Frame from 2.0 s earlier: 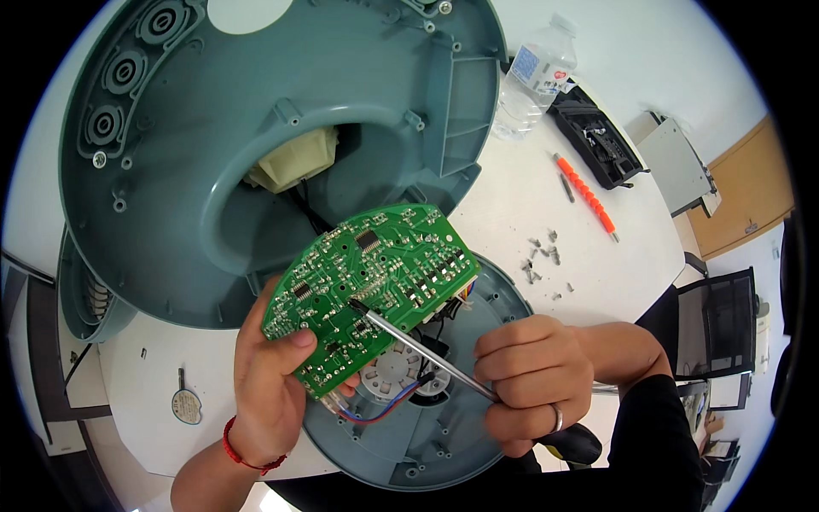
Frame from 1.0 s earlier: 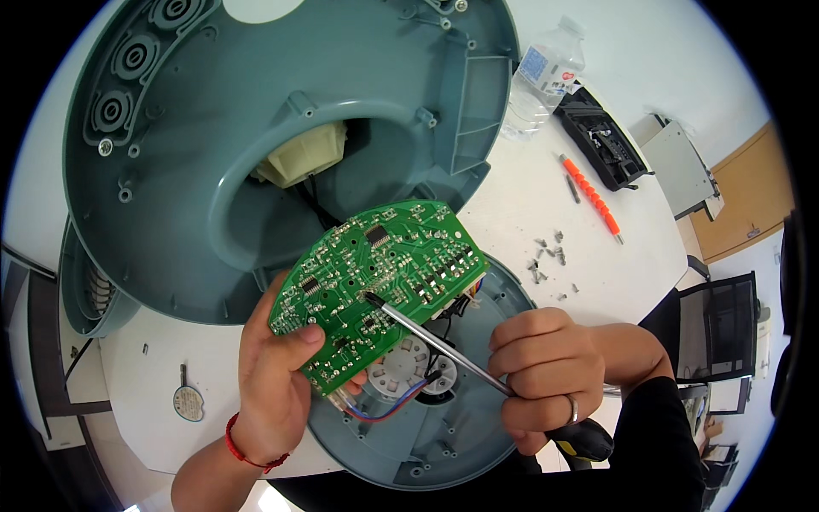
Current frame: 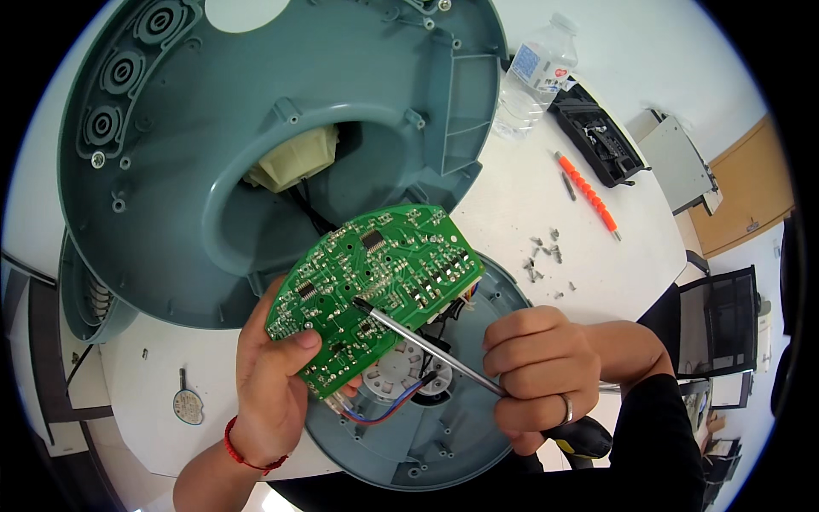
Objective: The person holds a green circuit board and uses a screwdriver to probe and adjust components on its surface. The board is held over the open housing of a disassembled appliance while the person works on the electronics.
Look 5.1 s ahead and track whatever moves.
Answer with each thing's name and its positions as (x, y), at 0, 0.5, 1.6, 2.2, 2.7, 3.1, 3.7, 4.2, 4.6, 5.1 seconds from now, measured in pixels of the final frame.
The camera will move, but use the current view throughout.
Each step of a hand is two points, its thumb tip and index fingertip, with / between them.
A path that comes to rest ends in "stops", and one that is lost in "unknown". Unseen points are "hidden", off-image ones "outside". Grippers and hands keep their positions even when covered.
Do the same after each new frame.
black and yellow screwdriver: (491, 387) (498, 384) (495, 383) (509, 362) (491, 381) (489, 388) (491, 391) (487, 388) (476, 390) (483, 377)
right hand: (515, 442)/(506, 401) (531, 432)/(508, 397) (515, 425)/(507, 398) (527, 405)/(520, 385) (507, 430)/(501, 396) (506, 442)/(503, 405) (505, 447)/(504, 406) (519, 448)/(503, 400) (499, 440)/(494, 403) (498, 433)/(492, 393)

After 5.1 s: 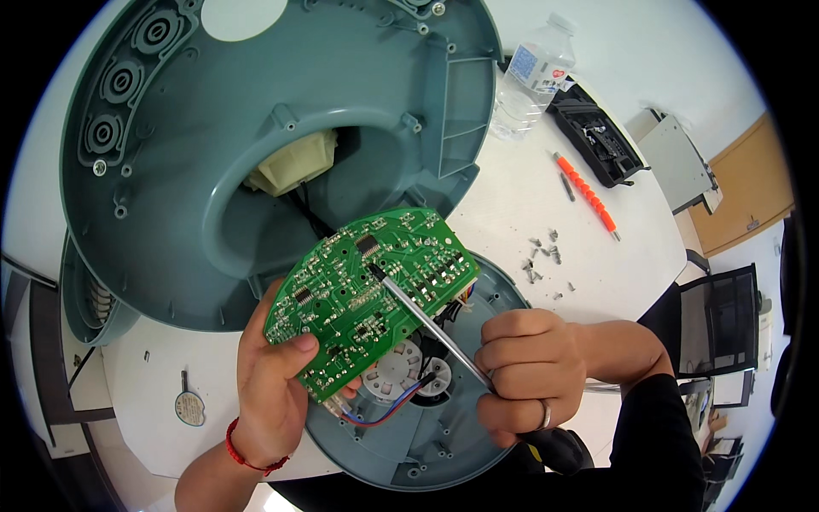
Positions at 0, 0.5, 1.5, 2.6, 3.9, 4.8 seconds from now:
black and yellow screwdriver: (481, 378) (500, 365) (467, 405) (473, 401) (478, 404) (476, 412)
right hand: (496, 434)/(491, 393) (514, 429)/(507, 389) (485, 419)/(488, 412) (486, 422)/(486, 407) (488, 420)/(493, 415) (494, 425)/(496, 426)

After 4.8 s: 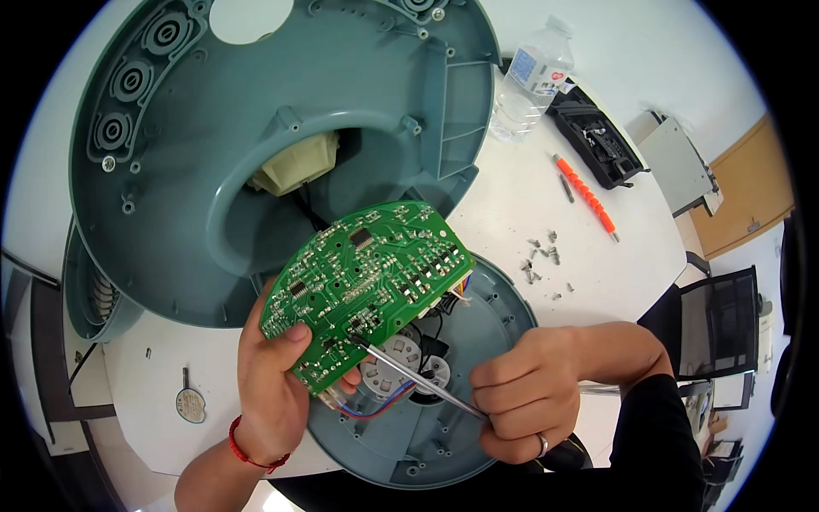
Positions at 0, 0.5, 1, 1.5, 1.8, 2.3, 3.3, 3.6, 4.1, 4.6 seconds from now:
black and yellow screwdriver: (473, 411) (465, 411) (464, 416) (457, 427) (460, 413) (462, 425) (464, 442) (476, 422) (486, 388) (480, 401)
left hand: (298, 323)/(321, 276) (287, 319)/(317, 274) (292, 314)/(325, 277) (272, 296)/(323, 271) (273, 304)/(329, 279) stops
right hand: (491, 424)/(493, 425) (478, 436)/(485, 426) (479, 429)/(482, 425) (477, 435)/(479, 429) (475, 423)/(475, 420) (479, 422)/(480, 427) (481, 442)/(479, 440) (494, 431)/(488, 430) (505, 438)/(490, 408) (491, 422)/(488, 417)

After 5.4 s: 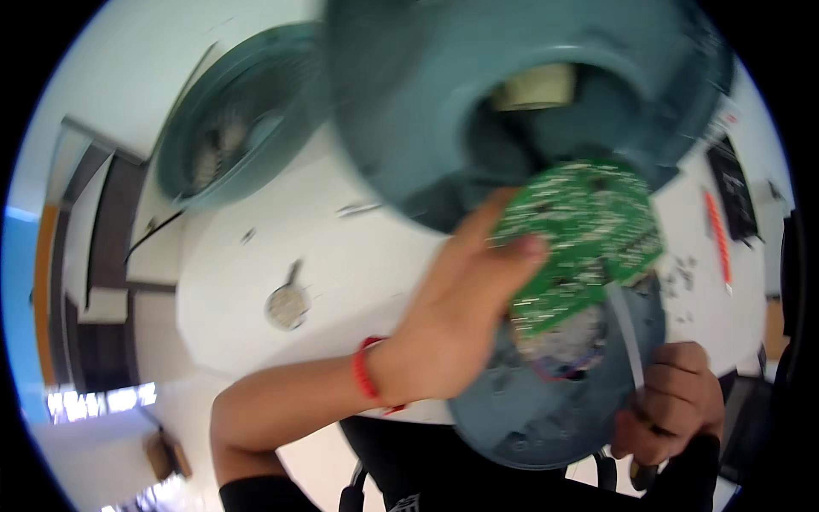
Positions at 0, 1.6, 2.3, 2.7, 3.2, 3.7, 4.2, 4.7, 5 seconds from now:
left hand: (533, 231)/(539, 210) (604, 250)/(599, 239) (603, 250)/(597, 246) (602, 256)/(597, 255) (614, 252)/(607, 255) (613, 255)/(606, 263) (609, 258)/(601, 269) (608, 260)/(594, 274) (609, 263)/(592, 274)
right hand: (633, 418)/(633, 430) (546, 450)/(541, 437) (543, 447)/(535, 439) (545, 447)/(537, 441) (548, 444)/(540, 439) (554, 437)/(545, 430) (565, 428)/(560, 415) (578, 415)/(579, 391) (585, 412)/(587, 386)

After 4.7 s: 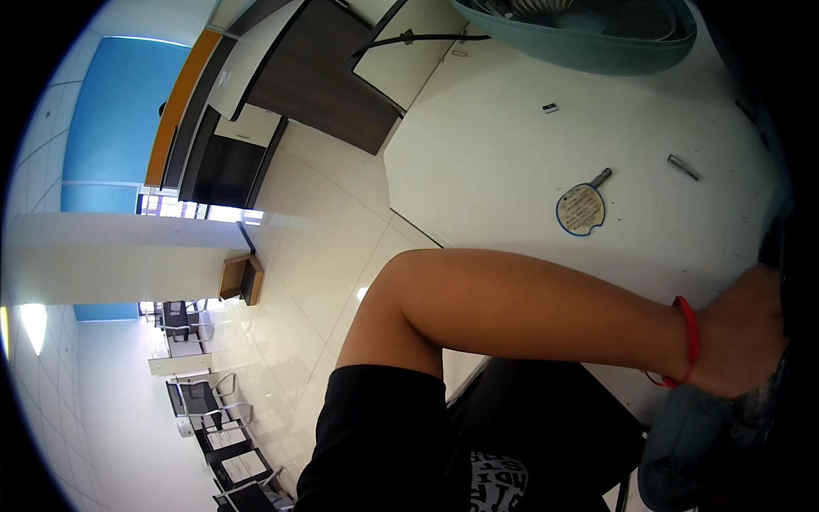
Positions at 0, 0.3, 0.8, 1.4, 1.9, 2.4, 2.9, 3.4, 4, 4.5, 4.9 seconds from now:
green circuit board: hidden hidden (758, 396) (760, 318) stops
black and yellow screwdriver: hidden hidden hidden (719, 456) (705, 469) (716, 468) (739, 454) (741, 455) (728, 459) stops
right hand: (663, 458)/(683, 437) (666, 460)/(687, 437) (675, 471)/(700, 448) (725, 474)/(725, 470) (705, 476)/(699, 477) (713, 476)/(708, 476) (726, 465)/(725, 465) (728, 471)/(727, 465) (715, 483)/(719, 472) (720, 479)/(724, 467) (724, 473)/(726, 465)

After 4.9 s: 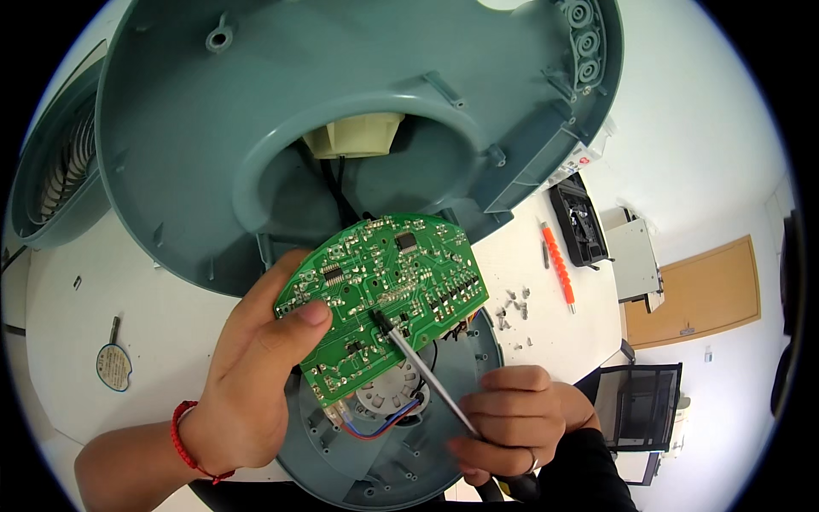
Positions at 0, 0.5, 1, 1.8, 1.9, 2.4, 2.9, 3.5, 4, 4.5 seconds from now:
green circuit board: (377, 298) (378, 299) (368, 297) (369, 296) (369, 300) (377, 263) (380, 256) (370, 263) stops
black and yellow screwdriver: (467, 424) (482, 401) (473, 417) (478, 403) (465, 419) (605, 380) (551, 311) (549, 300) stops
left hand: (316, 291)/(337, 265) (317, 290)/(337, 267) (308, 288)/(327, 262) (309, 284)/(332, 261) (310, 285)/(330, 262) (313, 260)/(349, 267) (293, 252)/(337, 264) outside outside (350, 466)/(331, 434)
right hand: (470, 442)/(463, 434) (477, 439)/(469, 422) (471, 453)/(467, 432) (473, 441)/(469, 422) (466, 437)/(458, 434) (526, 383)/(552, 393) (544, 310)/(538, 304) (548, 283)/(539, 269) (587, 383)/(602, 361) (416, 459)/(402, 444)

